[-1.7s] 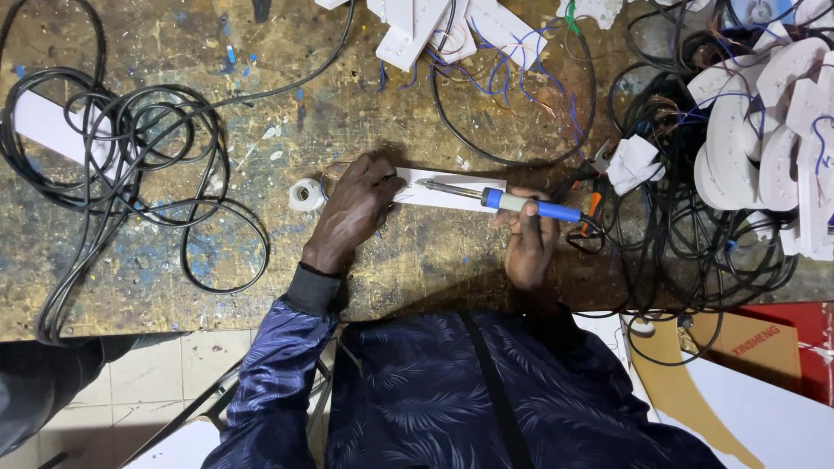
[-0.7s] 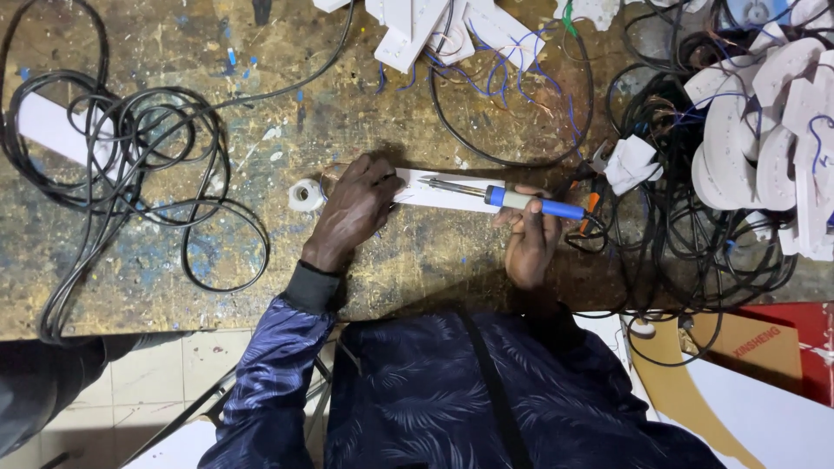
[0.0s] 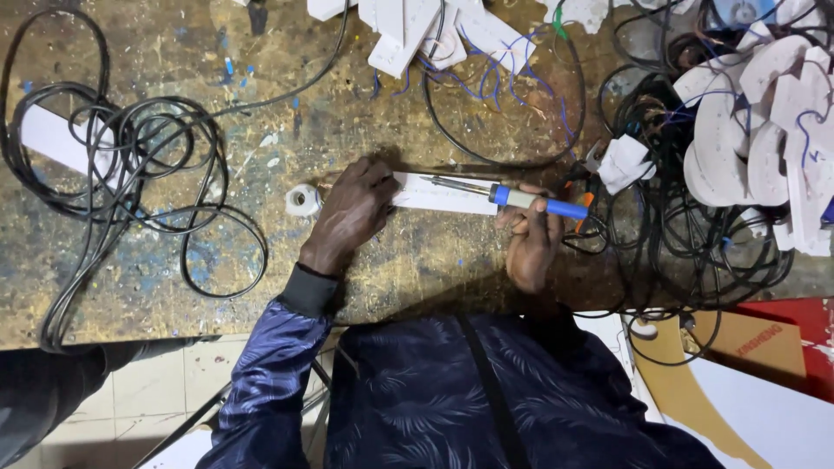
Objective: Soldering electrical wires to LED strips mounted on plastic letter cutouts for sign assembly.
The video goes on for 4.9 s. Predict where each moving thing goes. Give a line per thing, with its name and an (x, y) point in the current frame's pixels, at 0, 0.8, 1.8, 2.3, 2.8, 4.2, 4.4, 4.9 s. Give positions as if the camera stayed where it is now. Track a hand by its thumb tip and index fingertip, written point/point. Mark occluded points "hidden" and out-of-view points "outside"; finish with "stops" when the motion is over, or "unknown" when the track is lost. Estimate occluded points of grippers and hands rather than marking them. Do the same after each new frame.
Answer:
blue-handled soldering iron: (508, 197) (472, 162) (455, 165) (485, 200) (499, 216) stops
white rectangular LED letter piece: (443, 194) (419, 189) (446, 195) (455, 196) stops
short thin blue wire: hidden hidden (362, 155) (400, 190) (396, 191) (382, 188) stops
left hand: (394, 208)/(393, 194) (365, 242)/(373, 233) (351, 157)/(356, 158) (405, 196)/(411, 194) stops
right hand: (543, 204)/(524, 188) (475, 202)/(469, 184) (440, 207)/(442, 192) (493, 230)/(493, 211) (522, 223)/(512, 215) (524, 222)/(513, 213) stops

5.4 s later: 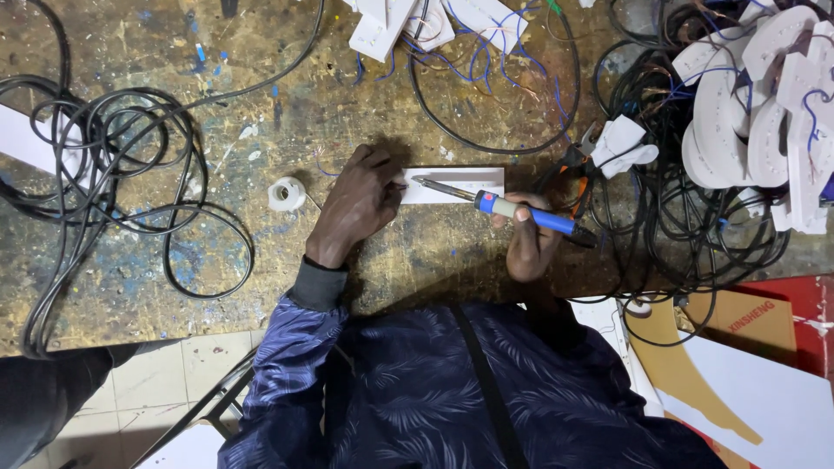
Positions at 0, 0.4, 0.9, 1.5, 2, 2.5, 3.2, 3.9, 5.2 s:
blue-handled soldering iron: (495, 205) (497, 203) (501, 201) (510, 186) (456, 153) (477, 156) (584, 183) (692, 191) (781, 168)
white rectangular LED letter piece: (447, 185) (446, 186) (446, 187) (436, 187) (436, 183) (451, 182) (477, 187) (530, 149) (824, 87)
short thin blue wire: (370, 177) (369, 177) (368, 179) (380, 181) (384, 176) (403, 141) (403, 141) (403, 141) hidden
left hand: (396, 191)/(395, 189) (400, 192)/(398, 192) (402, 194)/(402, 190) (377, 168)/(376, 154) (384, 142)/(379, 145) (136, 146)/(143, 143) (461, 225)/(460, 220) (533, 182)/(553, 140) (617, 164)/(635, 144)
right hand: (520, 211)/(508, 198) (525, 208)/(511, 193) (529, 205)/(517, 192) (524, 213)/(525, 188) (427, 201)/(436, 175) (444, 199)/(458, 181) (523, 211)/(540, 206) (643, 238)/(662, 222) (730, 219)/(760, 183)

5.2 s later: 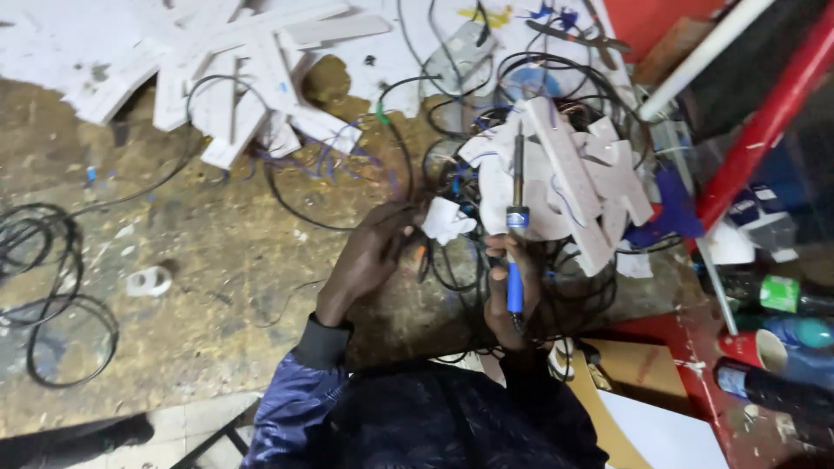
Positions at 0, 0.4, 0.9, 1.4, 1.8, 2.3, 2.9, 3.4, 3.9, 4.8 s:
blue-handled soldering iron: (517, 223) (439, 215) (371, 194) (346, 100) (381, 105) (337, 239) (350, 240) (379, 237) (336, 225) (280, 234)
white LED letter piece with slanted end: (336, 29) (336, 29) (336, 29) (331, 29) (330, 30) (306, 251) (300, 257) (302, 256) (291, 247) (256, 245)
left hand: (409, 231)/(423, 214) (377, 228)/(390, 214) (316, 138)/(319, 141) (327, 61)/(309, 25) (290, 63)/(289, 37) (269, 260)/(269, 245) (294, 294)/(302, 284) (278, 286)/(288, 279) (248, 254)/(251, 251) (223, 272)/(223, 260)
right hand: (494, 268)/(508, 236) (422, 253)/(418, 229) (356, 226)/(352, 201) (322, 134)/(327, 115) (358, 142)/(364, 119) (320, 278)/(319, 256) (345, 269)/(334, 260) (358, 273)/(357, 255) (334, 263)/(322, 246) (285, 265)/(277, 238)

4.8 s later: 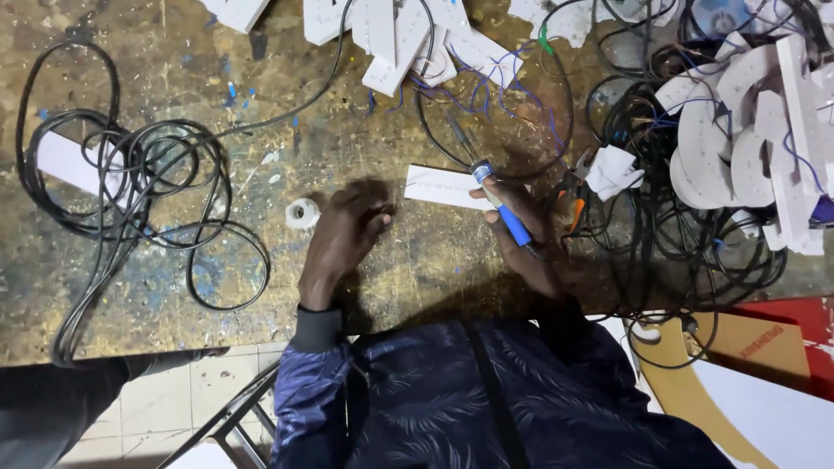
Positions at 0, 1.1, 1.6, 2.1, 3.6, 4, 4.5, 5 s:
blue-handled soldering iron: (486, 179) (543, 199) (526, 210) stops
white LED letter piece with slanted end: (459, 189) (475, 194) stops
left hand: (396, 213)/(390, 199) (442, 198)/(442, 198) (433, 190)/(428, 187) stops
right hand: (487, 213)/(482, 183) (580, 208)/(565, 197) (555, 211)/(552, 206) (549, 205)/(538, 204) stops

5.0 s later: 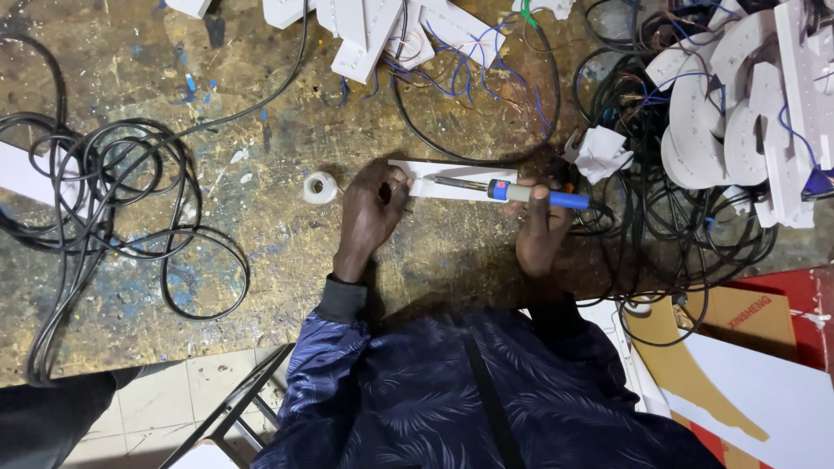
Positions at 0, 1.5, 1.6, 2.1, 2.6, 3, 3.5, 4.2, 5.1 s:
blue-handled soldering iron: (507, 191) (516, 184) (516, 184) (516, 185) (524, 186) (521, 190) (510, 189) stops
small white solder spool: (319, 188) (294, 198) stops
left hand: (412, 181)/(406, 180) (356, 190)/(349, 177) (356, 195)/(344, 184) (364, 190)/(362, 180) (398, 146)/(399, 120) (413, 182)/(429, 151) (416, 180)/(425, 169) (411, 182)/(423, 157) (417, 174)/(423, 167)
right hand: (538, 189)/(522, 185) (558, 180)/(532, 174) (557, 179)/(530, 173) (558, 179)/(530, 174) (566, 182)/(538, 175) (561, 185)/(535, 179) (544, 186)/(523, 180) (543, 190)/(521, 184) (552, 187)/(527, 180)

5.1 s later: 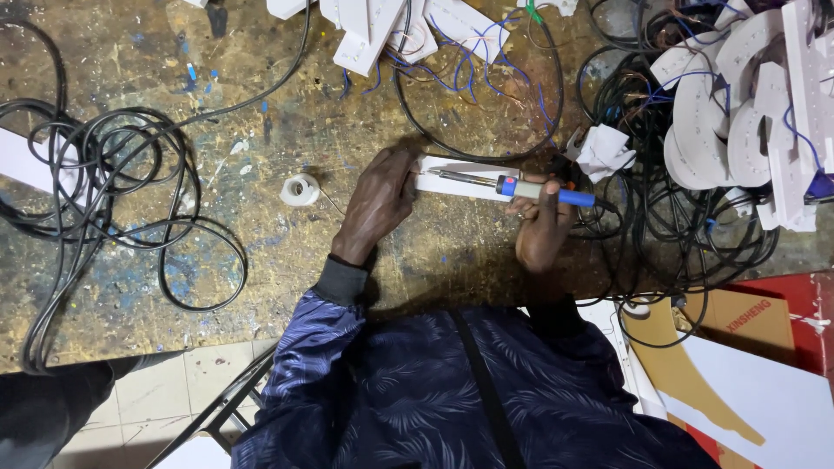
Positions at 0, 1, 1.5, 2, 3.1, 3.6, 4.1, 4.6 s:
blue-handled soldering iron: (513, 188) (534, 180) (577, 152) (579, 172) (592, 170) (619, 132) (614, 112) (614, 122)
left hand: (417, 170)/(424, 163) (416, 176)/(430, 154) (416, 175)/(432, 151) (415, 174)/(433, 150) (427, 187)/(446, 149) (453, 186)/(457, 141) (513, 77)/(512, 67) (498, 26)/(497, 14)
right hand: (554, 186)/(529, 178) (573, 179)/(548, 171) (610, 154)/(608, 152) (608, 174)/(596, 172) (625, 173)/(611, 167) (649, 146)/(632, 127) (646, 126)/(626, 108) (647, 137)/(625, 117)

